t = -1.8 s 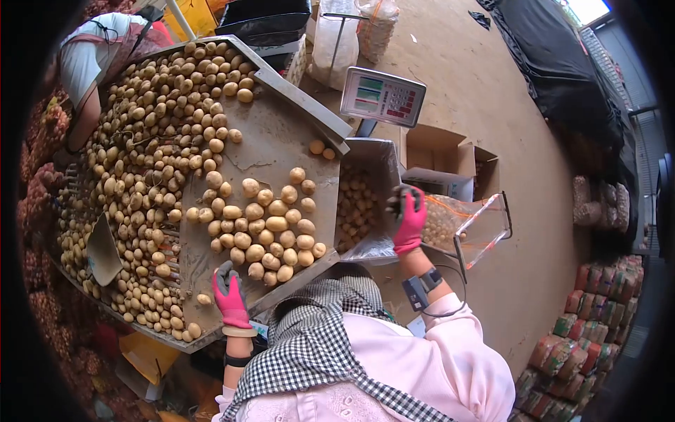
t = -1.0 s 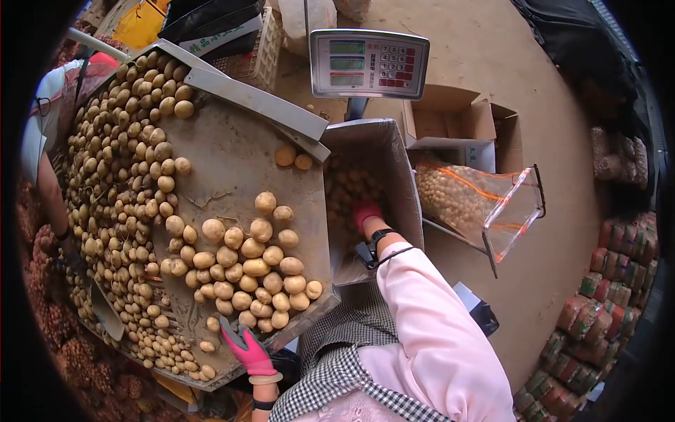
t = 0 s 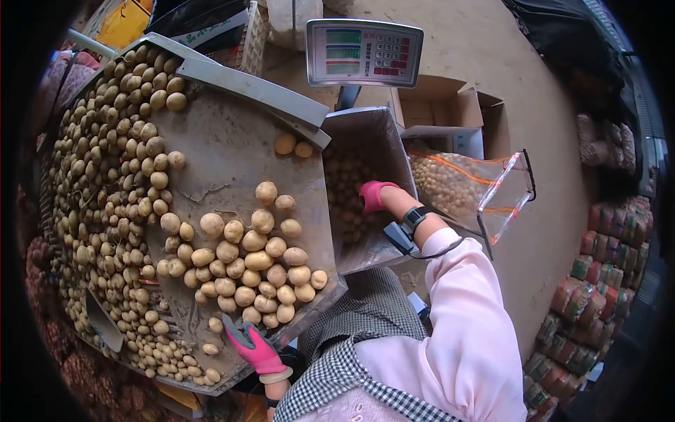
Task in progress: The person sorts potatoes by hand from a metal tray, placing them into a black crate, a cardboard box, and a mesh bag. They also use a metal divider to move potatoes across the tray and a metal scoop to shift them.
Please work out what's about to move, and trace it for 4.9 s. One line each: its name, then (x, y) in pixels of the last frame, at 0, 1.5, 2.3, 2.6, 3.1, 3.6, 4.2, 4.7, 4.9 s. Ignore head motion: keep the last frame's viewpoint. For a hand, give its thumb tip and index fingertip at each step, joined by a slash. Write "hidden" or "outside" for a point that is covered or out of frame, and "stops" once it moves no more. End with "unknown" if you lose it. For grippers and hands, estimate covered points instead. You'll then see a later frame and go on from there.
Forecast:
left hand: (247, 325)/(224, 315) (275, 303)/(244, 292) (282, 297)/(273, 283) (298, 301)/(287, 288) (297, 297)/(289, 286) (298, 298)/(290, 288) (299, 303)/(290, 291) (217, 298)/(185, 296) (241, 291)/(210, 282)
right hand: (367, 210)/(365, 201) (466, 119)/(452, 108) (427, 139)/(416, 136) (374, 200)/(373, 192) (360, 232)/(361, 225) (368, 222)/(376, 205) (384, 220)/(357, 211) (254, 247)/(233, 229) (212, 266)/(189, 253)

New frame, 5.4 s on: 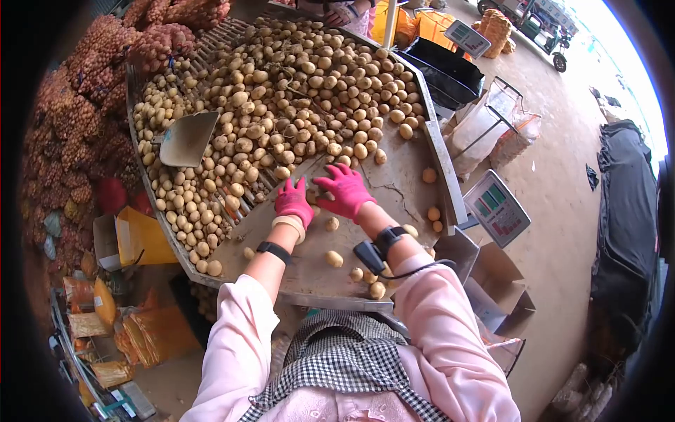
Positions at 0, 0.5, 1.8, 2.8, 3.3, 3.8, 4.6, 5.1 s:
flat metal divider bar: (447, 172) (447, 172) (342, 224) (372, 228) (372, 228) (372, 228) (372, 228) (394, 259)
pale yellow potato: hidden hidden hidden (338, 232) (353, 243) (366, 250) hidden hidden
left hand: (309, 209)/(303, 178) (356, 250)/(353, 230) (340, 235)/(335, 228) (338, 214)/(347, 220) (344, 238)/(357, 223) (364, 243)/(369, 239) (362, 263)/(353, 232) (367, 287)/(357, 259)
right hand: (322, 204)/(320, 182) (385, 255)/(383, 241) (431, 200)/(425, 178) (358, 287)/(362, 265) (389, 275)/(397, 257) (397, 278)/(402, 260) (419, 254)/(429, 237) (427, 264)/(437, 255)

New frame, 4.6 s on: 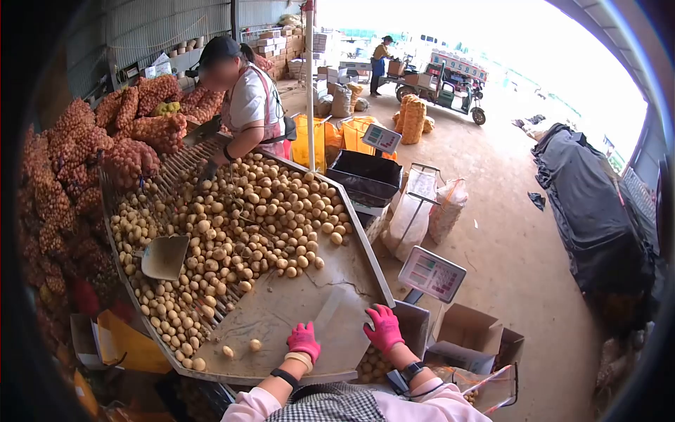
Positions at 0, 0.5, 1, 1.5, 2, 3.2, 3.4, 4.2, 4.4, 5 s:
flat metal divider bar: (325, 315) (341, 331) (349, 328) (353, 341) (357, 345) (324, 347) stops
left hand: (322, 346)/(309, 323) (330, 362)/(316, 342) (330, 365)/(325, 356) (311, 360)/(304, 347) (174, 293)/(181, 292) (164, 242)/(163, 240) (171, 242)/(166, 233) (179, 246)/(180, 244) (187, 260)/(192, 262) (216, 286)/(224, 293)
right hand: (366, 327)/(370, 312) (379, 335)/(386, 326) (355, 324)/(359, 306) (350, 323)/(356, 316) (351, 326)/(360, 314) (192, 247)/(194, 239) (174, 236)/(176, 231) (175, 247)/(180, 243) (185, 257)/(188, 255) (214, 288)/(218, 284)

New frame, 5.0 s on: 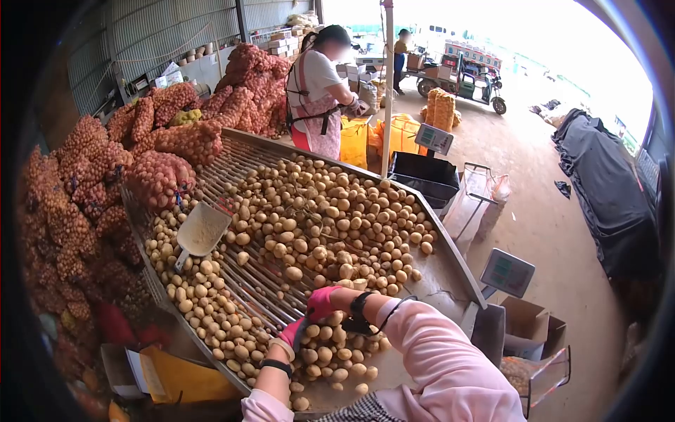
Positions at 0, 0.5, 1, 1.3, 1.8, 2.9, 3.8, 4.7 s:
potato with dry stalk scrap: hidden hidden hidden hidden (315, 353) (135, 385) hidden hidden
left hand: (311, 317)/(317, 322) (351, 356)/(337, 337) (363, 380)/(351, 360) (372, 381)/(362, 365) (298, 350)/(305, 342) (129, 390)/(131, 383) (159, 366)/(150, 365) (286, 393)/(292, 383)
right hand: (312, 320)/(312, 314) (348, 326)/(346, 313) (388, 304)/(381, 288) (390, 281)/(391, 265) (311, 336)/(305, 326) (316, 319)/(311, 306) (308, 350)/(300, 335) (289, 272)/(284, 255)

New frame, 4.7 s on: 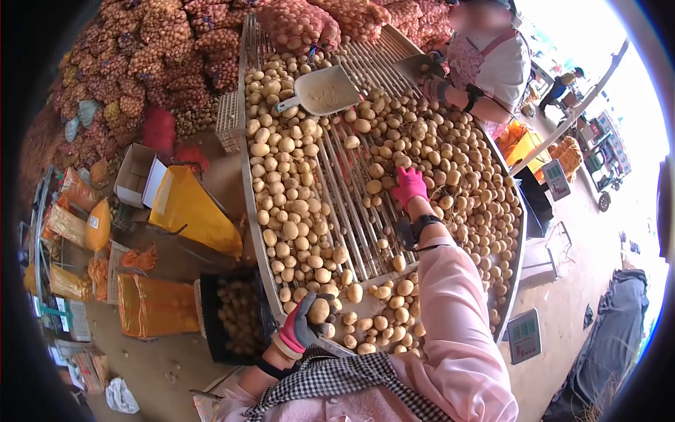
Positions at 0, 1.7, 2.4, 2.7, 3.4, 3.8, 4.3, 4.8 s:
large oval potato: (319, 310) (265, 362) (212, 390) (205, 381) (210, 383) (226, 388) (211, 387) (215, 396)
large round potato: (403, 162) (288, 370) (229, 388) hidden hidden hidden hidden hidden
yellow potato: hidden (339, 320) (237, 345) (236, 351) hidden hidden hidden hidden
left hand: (316, 306)/(326, 299) (261, 361)/(271, 343) (205, 391)/(213, 381) (198, 385)/(205, 372) (219, 392)/(199, 375) (219, 389)/(225, 380) (197, 384)/(206, 376) (205, 390)/(213, 386)
right hand: (394, 189)/(399, 171) (339, 306)/(331, 305) (244, 359)/(244, 340) (235, 352)/(233, 345) (214, 379)/(210, 374) (239, 397)/(233, 387) (264, 375)/(264, 372) (244, 381)/(243, 373)

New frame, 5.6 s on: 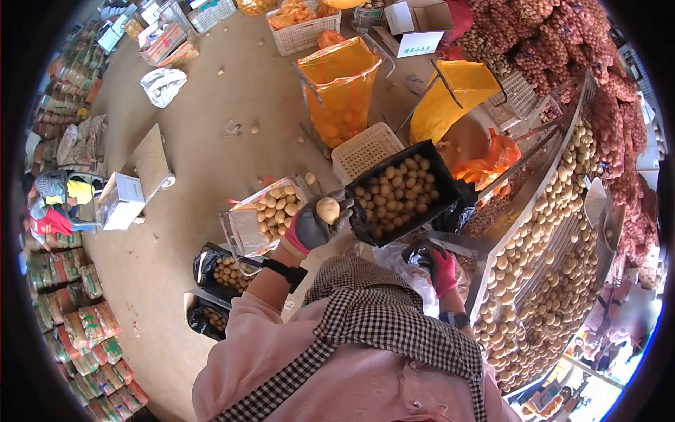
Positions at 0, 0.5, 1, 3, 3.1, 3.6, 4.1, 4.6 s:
large oval potato: (328, 210) (313, 214) hidden hidden hidden hidden hidden hidden
large yellow potato: hidden hidden hidden (487, 262) (479, 259) (310, 230) (415, 240) (356, 134)
left hand: (320, 197)/(340, 192) (301, 192)/(322, 195) (296, 207)/(305, 198) (481, 240)/(494, 247) (475, 238)/(487, 244) (310, 231)/(322, 221) (403, 224)/(419, 223) (348, 122)/(353, 119)
right hand: (433, 249)/(428, 243) (426, 258)/(423, 253) (423, 261)/(425, 255) (538, 303)/(533, 294) (536, 304)/(532, 295) (517, 299)/(528, 294) (543, 279)/(537, 275) (517, 273)/(530, 263)

